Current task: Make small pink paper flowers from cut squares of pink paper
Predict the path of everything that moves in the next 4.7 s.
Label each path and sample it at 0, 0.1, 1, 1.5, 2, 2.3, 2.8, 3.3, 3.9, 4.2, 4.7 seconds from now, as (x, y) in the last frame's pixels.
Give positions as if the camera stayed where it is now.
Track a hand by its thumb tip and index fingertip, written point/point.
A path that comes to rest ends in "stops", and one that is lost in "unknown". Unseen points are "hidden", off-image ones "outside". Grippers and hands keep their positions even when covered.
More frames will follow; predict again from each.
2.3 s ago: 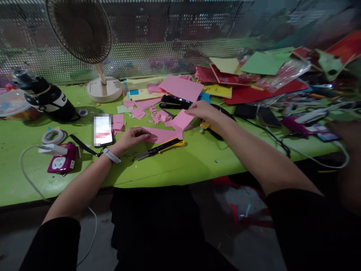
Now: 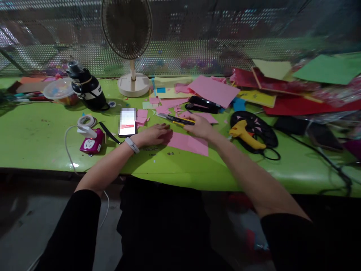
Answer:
yellow and black utility knife: (177, 120) (174, 120) (186, 121) stops
pink paper strip: (185, 142) (185, 143) (180, 144) (185, 145) (177, 130) (168, 123) (168, 116) (172, 119) (178, 121) (178, 126) (177, 125)
left hand: (163, 140)/(172, 132) (164, 141)/(173, 136) (169, 130)/(171, 125) (169, 128)/(171, 122) (172, 120)/(171, 126) (166, 114)/(167, 118) (165, 115)/(173, 118) (176, 131)/(174, 122) (178, 135)/(179, 123) stops
right hand: (183, 127)/(182, 121) (181, 128)/(179, 122) (182, 146)/(185, 142) (184, 142)/(182, 133) (186, 126)/(187, 115) (181, 135)/(174, 132) (178, 129)/(182, 133) (181, 126)/(185, 125) (181, 125)/(186, 133) (183, 124)/(189, 132) (182, 125)/(189, 133)

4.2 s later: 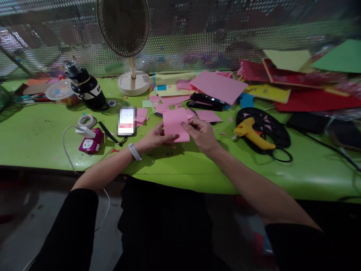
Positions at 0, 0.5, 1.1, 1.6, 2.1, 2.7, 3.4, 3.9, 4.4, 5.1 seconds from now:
yellow and black utility knife: (180, 121) (180, 121) (180, 121) (180, 121) (180, 121) (180, 121) (180, 121) (180, 121) (178, 120) (196, 136)
pink paper strip: (176, 125) (175, 124) (177, 121) (177, 120) (173, 112) (169, 110) (173, 118) (171, 127) (167, 132) (169, 132)
right hand: (180, 124)/(188, 132) (179, 124)/(188, 133) (181, 123)/(189, 130) (182, 123)/(188, 130) (172, 137)/(175, 136) (181, 133)/(182, 134) (175, 132)/(182, 136) (177, 138)/(181, 140) (180, 126)/(177, 118) (212, 139)/(202, 134)

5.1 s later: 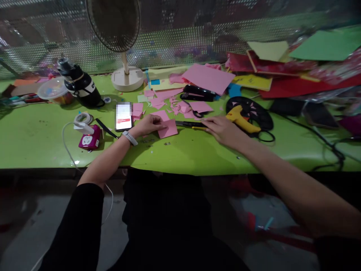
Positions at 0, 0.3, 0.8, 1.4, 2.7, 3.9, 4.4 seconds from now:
yellow and black utility knife: (191, 125) (193, 131) (191, 131) (191, 135) (177, 140) (176, 108) (176, 108)
right hand: (205, 128)/(196, 124) (207, 133)/(199, 129) (204, 134)/(196, 132) (205, 137)/(196, 136) (196, 141)/(186, 138) (187, 108)/(186, 97) (188, 113)/(183, 104)

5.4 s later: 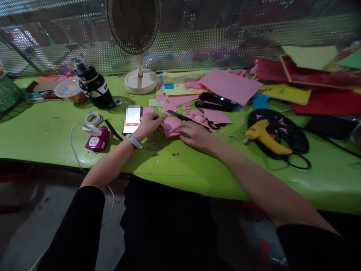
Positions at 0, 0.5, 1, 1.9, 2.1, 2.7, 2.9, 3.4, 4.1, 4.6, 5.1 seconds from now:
pink paper strip: (172, 126) (177, 124) (177, 123) (184, 120) (184, 120) (184, 121) (184, 121) (184, 122) (183, 127) (179, 125) (176, 125)
left hand: (168, 118)/(164, 124) (173, 117)/(166, 123) (172, 116)/(166, 122) (180, 125)/(179, 120) (179, 125)/(179, 121) (179, 125)/(179, 122) (178, 125)/(178, 122) (180, 126)/(179, 122) (184, 141)/(183, 130) (180, 138)/(180, 125) (180, 139)/(178, 129)
right hand: (179, 135)/(171, 134) (190, 131)/(176, 119) (190, 129)/(178, 122) (186, 124)/(192, 129) (187, 122)/(193, 129) (186, 123)/(194, 131) (188, 122)/(196, 124) (191, 119)/(196, 127) (186, 122)/(196, 129) (182, 139)/(186, 139) (181, 140)/(187, 140)

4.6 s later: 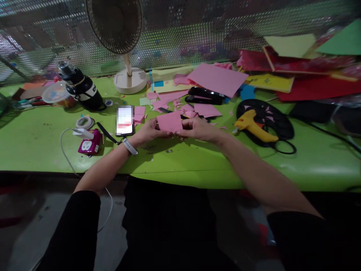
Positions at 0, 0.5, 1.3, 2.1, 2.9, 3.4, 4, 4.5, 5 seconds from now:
yellow and black utility knife: (183, 117) (183, 117) hidden (181, 118) (187, 103) (183, 107) (179, 114) (175, 117) (173, 117)
pink paper strip: (170, 123) (167, 123) (172, 121) (162, 119) (149, 106) (149, 106) (156, 112) (154, 112) (153, 112)
left hand: (172, 135)/(171, 123) (172, 136)/(169, 127) (167, 121)/(166, 119) (161, 115)/(156, 118) (147, 105)/(145, 107) (147, 105)/(145, 106) (158, 113)/(154, 108) (154, 108)/(153, 108) (152, 106)/(151, 107)
right hand: (173, 137)/(177, 136) (172, 137)/(178, 137) (180, 133)/(183, 134) (183, 123)/(181, 118) (199, 110)/(192, 101) (196, 113)/(188, 104) (190, 118)/(182, 108) (189, 120)/(179, 112) (189, 121)/(178, 112)

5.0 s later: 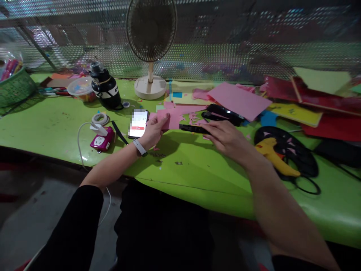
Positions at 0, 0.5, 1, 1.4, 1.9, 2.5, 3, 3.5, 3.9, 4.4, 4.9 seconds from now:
yellow and black utility knife: (191, 128) (190, 129) (185, 131) (187, 132) (187, 134) (192, 148) stops
pink paper strip: (169, 119) (169, 119) (168, 120) (174, 122) (175, 122) (183, 133) (220, 126) (220, 126) (222, 127) (221, 125) (218, 124)
left hand: (171, 113)/(169, 114) (168, 113)/(168, 114) (167, 115)/(168, 116) (172, 116)/(173, 118) (171, 116)/(173, 119) (184, 128)/(181, 133) (187, 142)/(187, 144) (184, 144)/(185, 147) (184, 141)/(183, 146) (184, 139)/(183, 143) (183, 139)/(182, 141)
right hand: (206, 135)/(196, 124) (204, 136)/(194, 126) (198, 139)/(189, 128) (201, 138)/(191, 127) (202, 140)/(191, 135) (191, 133)/(193, 138) (234, 118)/(242, 112) (202, 114)/(202, 114) (215, 121)/(214, 120) (221, 118)/(218, 118) (224, 131)/(224, 131)

